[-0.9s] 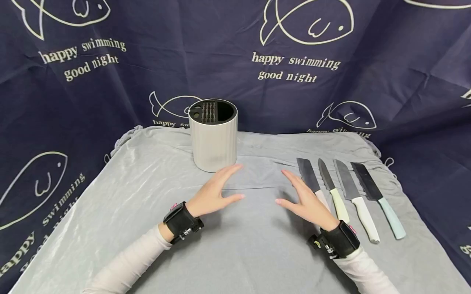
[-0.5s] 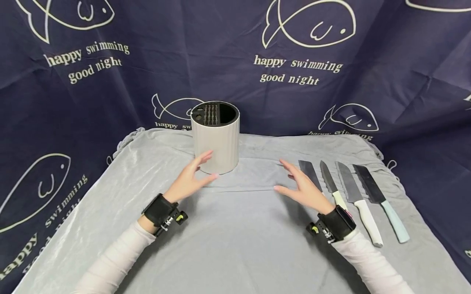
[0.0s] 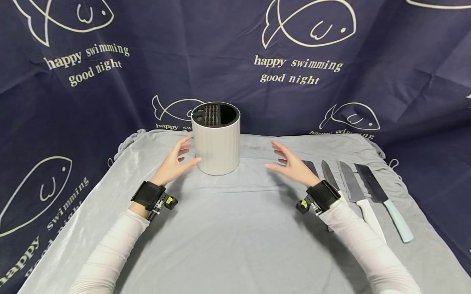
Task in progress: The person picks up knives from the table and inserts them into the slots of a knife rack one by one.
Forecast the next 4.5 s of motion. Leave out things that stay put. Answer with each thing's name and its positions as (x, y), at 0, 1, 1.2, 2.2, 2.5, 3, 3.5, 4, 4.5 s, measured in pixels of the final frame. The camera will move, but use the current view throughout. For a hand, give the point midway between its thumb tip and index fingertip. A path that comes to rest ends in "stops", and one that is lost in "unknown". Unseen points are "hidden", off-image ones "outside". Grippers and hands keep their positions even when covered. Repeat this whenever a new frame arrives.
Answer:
white cylindrical knife holder: (216, 140) (216, 140) (216, 140) (217, 140) (219, 141) (224, 140) (236, 142) (243, 145) (249, 149)
left hand: (191, 147) (192, 135) (194, 136) (199, 137) (200, 138) (205, 136) (216, 138) (223, 142) (229, 145)
right hand: (268, 153) (244, 135) (239, 135) (232, 136) (233, 137) (239, 135) (251, 138) (259, 141) (265, 145)

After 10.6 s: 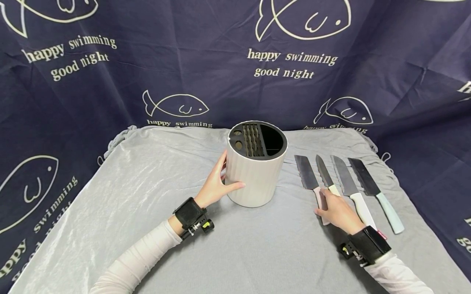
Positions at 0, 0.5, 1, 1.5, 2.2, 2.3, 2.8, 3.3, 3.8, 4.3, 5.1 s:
pink-handled knife: (315, 187) (316, 188) (318, 186) (324, 180) (329, 166) (329, 163) (328, 152) (328, 145) (336, 148) (335, 156) (321, 169)
right hand: (319, 202) (320, 202) (325, 198) (335, 188) (347, 169) (348, 165) (346, 145) (344, 133) (353, 132) (352, 138) (337, 152)

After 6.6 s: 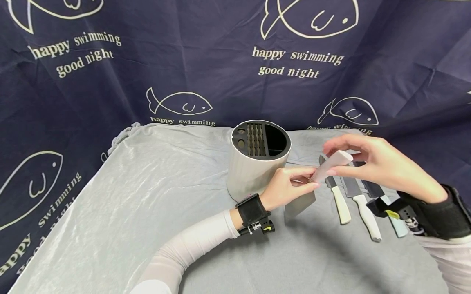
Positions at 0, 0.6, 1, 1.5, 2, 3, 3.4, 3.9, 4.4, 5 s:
pink-handled knife: (313, 182) (313, 182) (312, 182) (313, 184) (322, 178) (345, 164) (353, 159) (358, 152) (355, 148) (339, 132)
left hand: (319, 180) (318, 181) (317, 183) (309, 183) (281, 189) (227, 166) (228, 158) (231, 160) stops
right hand: (327, 163) (325, 169) (323, 171) (327, 171) (341, 164) (375, 148) (385, 144) (395, 139) (390, 133) (373, 119)

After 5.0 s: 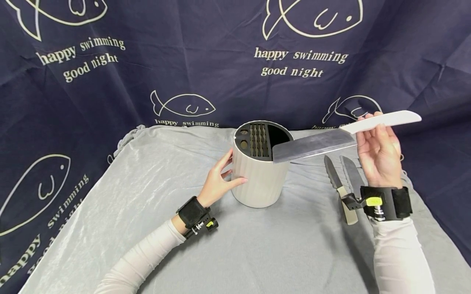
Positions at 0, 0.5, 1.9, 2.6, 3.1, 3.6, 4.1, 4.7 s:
pink-handled knife: (344, 132) (327, 123) (302, 95) (291, 93) (288, 94) (266, 121) (256, 135) (254, 139)
right hand: (378, 118) (358, 106) (323, 62) (307, 56) (303, 56) (273, 92) (259, 114) (257, 120)

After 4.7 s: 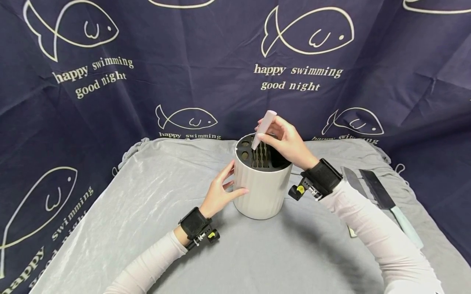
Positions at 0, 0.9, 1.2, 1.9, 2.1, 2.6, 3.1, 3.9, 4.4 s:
small cream-handled knife: (351, 231) (351, 231) (351, 231) (351, 231) (351, 231) (351, 231) (351, 231) (342, 201) (348, 197)
right hand: (256, 130) (300, 145) (315, 154) (334, 180) (336, 187) (341, 201) (342, 210) (349, 213) (356, 208)

